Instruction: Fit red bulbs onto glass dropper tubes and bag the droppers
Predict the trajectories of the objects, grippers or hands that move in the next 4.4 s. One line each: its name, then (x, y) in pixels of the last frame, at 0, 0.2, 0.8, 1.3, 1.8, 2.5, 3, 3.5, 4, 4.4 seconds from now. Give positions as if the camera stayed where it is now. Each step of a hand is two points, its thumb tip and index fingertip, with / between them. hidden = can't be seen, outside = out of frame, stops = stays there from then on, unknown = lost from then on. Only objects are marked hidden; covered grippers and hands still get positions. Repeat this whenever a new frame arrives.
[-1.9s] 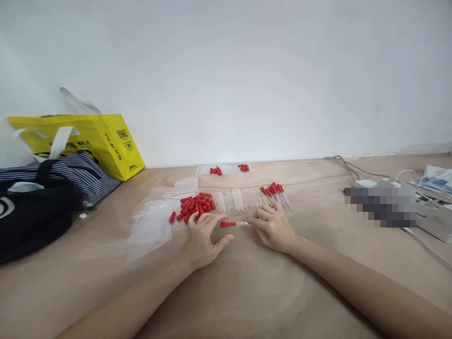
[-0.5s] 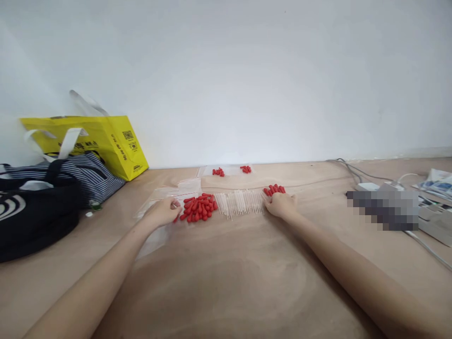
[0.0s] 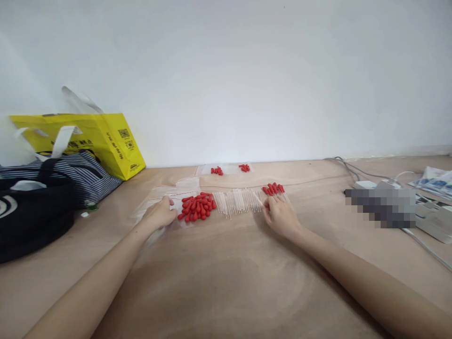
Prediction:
red rubber bulb: (191, 224) (201, 227) (228, 236) (229, 226) (230, 226) (232, 237) (231, 233) (228, 232) (263, 189) (261, 192)
clear glass dropper tube: (262, 204) (252, 217) (249, 224) (249, 223) (243, 227) (243, 236) (243, 232) (242, 230) (270, 198) (266, 201)
left hand: (173, 211)/(173, 205) (173, 202)/(173, 195) (231, 237)/(235, 230) (231, 228)/(233, 229) (231, 228)/(235, 228) (237, 237)/(238, 241) (236, 234)/(236, 236) (235, 233)/(235, 233) (227, 228)/(228, 218) (225, 227)/(226, 224)
right hand: (265, 207)/(266, 209) (263, 219)/(262, 221) (257, 225)/(256, 226) (251, 223)/(254, 224) (246, 229)/(243, 231) (249, 236)/(246, 239) (249, 233)/(246, 234) (248, 231)/(245, 231) (275, 199)/(272, 200) (268, 200)/(269, 202)

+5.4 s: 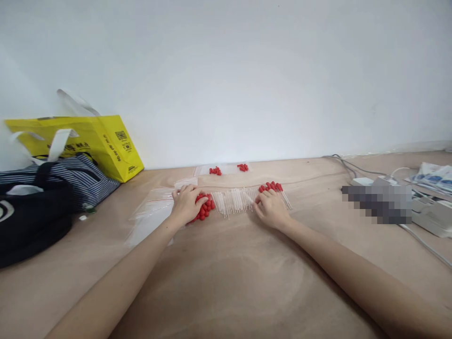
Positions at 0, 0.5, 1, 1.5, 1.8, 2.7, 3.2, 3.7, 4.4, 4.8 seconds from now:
red rubber bulb: hidden (226, 230) (224, 229) (224, 225) (223, 226) (222, 232) (223, 230) (224, 231) (258, 191) (257, 191)
clear glass dropper tube: hidden (247, 228) (247, 226) (238, 223) (235, 226) (235, 231) (236, 229) (238, 228) (263, 198) (264, 199)
left hand: (206, 197)/(206, 198) (224, 232)/(229, 229) (226, 230)/(229, 229) (225, 226)/(230, 225) (226, 227)/(230, 228) (230, 232)/(230, 229) (228, 231)/(229, 234) (228, 231)/(229, 232) (221, 229)/(219, 212) (208, 221)/(204, 216)
right hand: (256, 204)/(258, 205) (254, 229)/(258, 226) (251, 225)/(254, 225) (244, 226)/(240, 227) (242, 229)/(237, 230) (239, 231)/(236, 232) (245, 228)/(241, 232) (246, 227)/(243, 228) (264, 199)/(263, 201) (258, 196)/(261, 200)

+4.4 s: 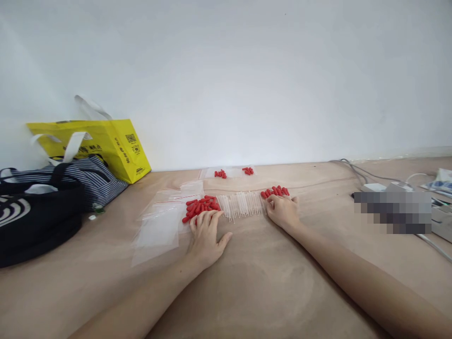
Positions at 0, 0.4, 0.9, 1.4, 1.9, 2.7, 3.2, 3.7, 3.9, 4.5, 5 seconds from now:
red rubber bulb: hidden hidden hidden hidden (226, 229) (253, 244) (231, 228) (231, 226) (231, 225) (234, 236) (235, 239)
clear glass dropper tube: hidden hidden hidden (252, 228) (251, 230) (254, 220) (248, 226) (245, 224) (244, 227) (246, 236) (246, 237)
left hand: (226, 233)/(224, 215) (213, 224)/(210, 219) (210, 217)/(208, 211) (208, 214)/(205, 212) (209, 213)/(209, 215) (254, 245)/(255, 246) (230, 230)/(228, 231) (235, 229)/(233, 223) (235, 228)/(238, 225) (239, 237)/(240, 241) (241, 239)/(240, 242)
right hand: (270, 202)/(269, 205) (264, 199)/(267, 204) (263, 201)/(266, 202) (262, 229)/(258, 229) (260, 229)/(256, 231) (265, 222)/(261, 225) (262, 227)/(255, 226) (256, 230)/(250, 230) (254, 233)/(247, 232) (259, 235)/(251, 237) (254, 237)/(247, 239)

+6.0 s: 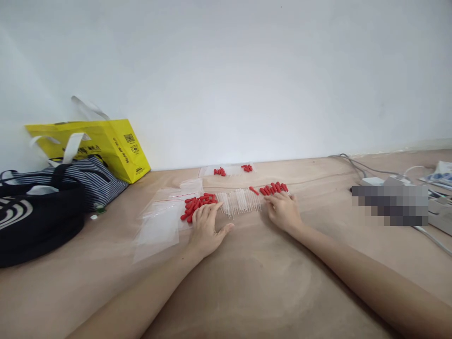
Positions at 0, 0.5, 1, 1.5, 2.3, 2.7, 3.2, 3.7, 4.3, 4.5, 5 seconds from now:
red rubber bulb: (254, 190) (263, 191) hidden hidden hidden hidden hidden hidden hidden hidden hidden
red rubber bulb: hidden hidden hidden hidden (202, 202) (228, 215) (231, 218) (231, 219) (232, 220) stops
clear glass dropper tube: hidden hidden hidden hidden (267, 205) (267, 206) (249, 211) (246, 216) (245, 219) stops
left hand: (231, 225)/(225, 205) (227, 225)/(226, 220) (211, 205)/(212, 201) (215, 208)/(214, 205) (207, 201)/(200, 185) (234, 219)/(231, 216) (235, 220)/(238, 218) (234, 221)/(238, 218) (236, 222)/(238, 221) (236, 222)/(238, 223) (237, 223)/(240, 226)
right hand: (267, 203)/(265, 203) (271, 194)/(271, 195) (256, 196)/(262, 199) (258, 193)/(262, 196) (269, 207)/(272, 211) (270, 209)/(270, 212) (255, 214)/(249, 214) (251, 219)/(247, 219) (252, 220)/(247, 221) stops

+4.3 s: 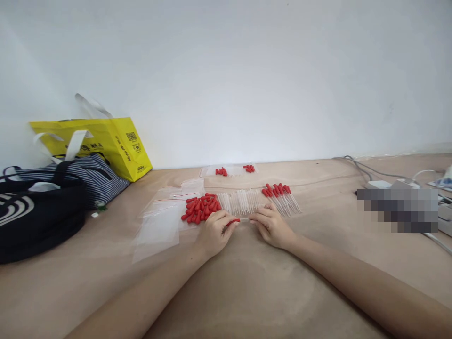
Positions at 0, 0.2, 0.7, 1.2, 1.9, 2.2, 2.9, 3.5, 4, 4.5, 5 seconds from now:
red rubber bulb: (234, 221) (234, 222) (233, 225) (235, 227) (231, 225) (232, 228) (233, 230) (233, 229) (266, 185) (266, 192) hidden
clear glass dropper tube: (246, 220) (247, 222) (246, 224) (246, 228) (245, 225) (245, 227) (246, 229) (246, 227) (276, 194) (274, 202) hidden
left hand: (237, 223)/(240, 222) (238, 223)/(240, 224) (239, 225)/(242, 227) (241, 229)/(241, 231) (237, 226)/(236, 227) (238, 229)/(237, 231) (241, 230)/(239, 232) (241, 230)/(240, 231) (224, 213)/(221, 204) (217, 213)/(215, 206) (215, 206)/(211, 206)
right hand: (254, 221)/(248, 223) (254, 222)/(248, 224) (254, 224)/(249, 226) (251, 228)/(247, 230) (254, 225)/(253, 229) (252, 227)/(251, 232) (251, 228)/(251, 233) (250, 227)/(250, 231) (277, 196)/(276, 198) (277, 197)/(277, 198) (262, 197)/(265, 199)

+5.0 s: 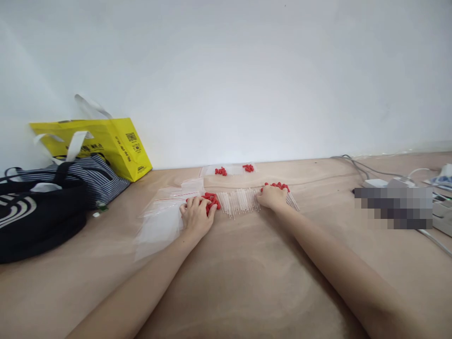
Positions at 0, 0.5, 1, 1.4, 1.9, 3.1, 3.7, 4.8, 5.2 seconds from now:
red rubber bulb: hidden hidden (238, 230) (235, 225) (234, 221) (234, 230) (230, 230) (261, 190) (260, 192)
clear glass dropper tube: hidden hidden (256, 212) (251, 222) (247, 222) (245, 228) (243, 228) (267, 197) (265, 200)
left hand: (215, 205)/(211, 205) (212, 204)/(211, 206) (236, 232)/(242, 229) (235, 227)/(237, 227) (236, 225)/(239, 225) (241, 230)/(239, 234) (236, 232)/(235, 234) (215, 214)/(212, 199) (215, 213)/(210, 201)
right hand: (261, 196)/(264, 198) (259, 197)/(261, 198) (264, 211)/(259, 209) (260, 223)/(253, 224) (257, 225)/(249, 225) (252, 228)/(248, 233) (251, 228)/(249, 233) (269, 198)/(267, 199) (264, 198)/(264, 201)

